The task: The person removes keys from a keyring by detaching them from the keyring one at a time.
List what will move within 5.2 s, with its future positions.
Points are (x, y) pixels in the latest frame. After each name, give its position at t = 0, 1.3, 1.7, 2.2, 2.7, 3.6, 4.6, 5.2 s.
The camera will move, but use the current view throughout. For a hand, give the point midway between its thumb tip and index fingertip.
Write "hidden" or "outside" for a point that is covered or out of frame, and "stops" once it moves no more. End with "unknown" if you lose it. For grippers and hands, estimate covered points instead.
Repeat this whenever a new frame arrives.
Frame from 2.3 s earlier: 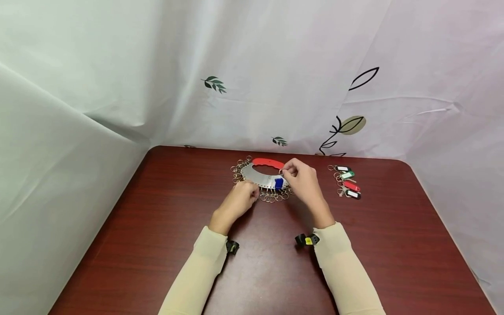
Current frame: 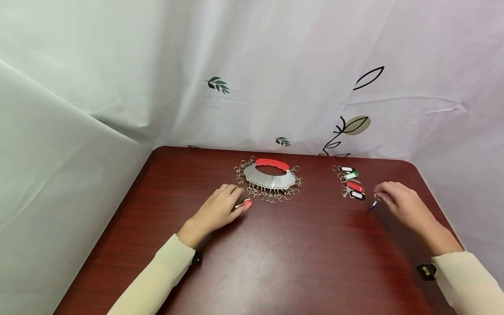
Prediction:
key with blue tag: (373, 205) (360, 217) stops
left hand: (241, 201) (242, 201) (243, 200) (246, 199) (249, 197) (249, 202) (250, 195) (250, 193)
right hand: (377, 196) (347, 199) (346, 196) (311, 185) (272, 191) (259, 195) (257, 194) (257, 190)

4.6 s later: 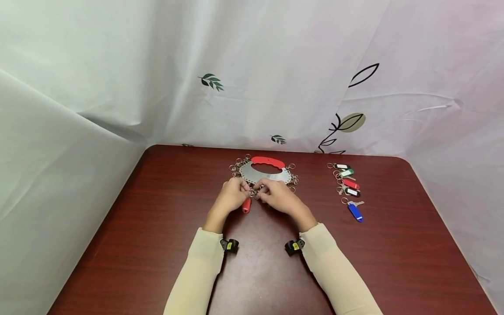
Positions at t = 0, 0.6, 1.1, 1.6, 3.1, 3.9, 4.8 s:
key with red tag: (247, 204) (247, 202) (255, 200) stops
left hand: (245, 194) (246, 192) (250, 189) stops

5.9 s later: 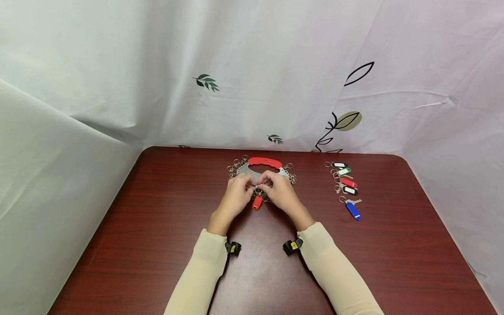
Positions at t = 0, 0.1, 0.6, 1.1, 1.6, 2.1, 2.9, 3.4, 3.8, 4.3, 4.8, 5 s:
key with red tag: (257, 201) (257, 201) (259, 197) (260, 197) (260, 200) (259, 201) (261, 196) (261, 197) (261, 200) (260, 201) (262, 194) (266, 187)
right hand: (256, 186) (256, 186) (257, 181) (257, 182) (255, 188) (255, 188) (260, 183) (257, 185) (255, 186) (255, 187) (263, 181) (266, 175)

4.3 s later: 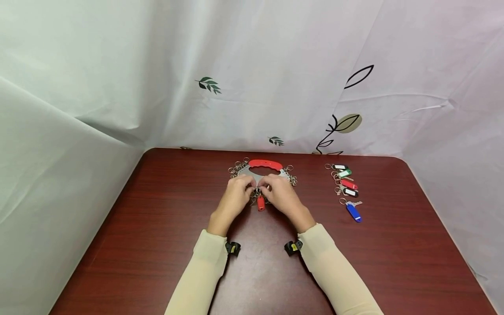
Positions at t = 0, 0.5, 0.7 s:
key with red tag: (261, 202) (263, 195) (267, 188)
right hand: (256, 188) (264, 182) (266, 177)

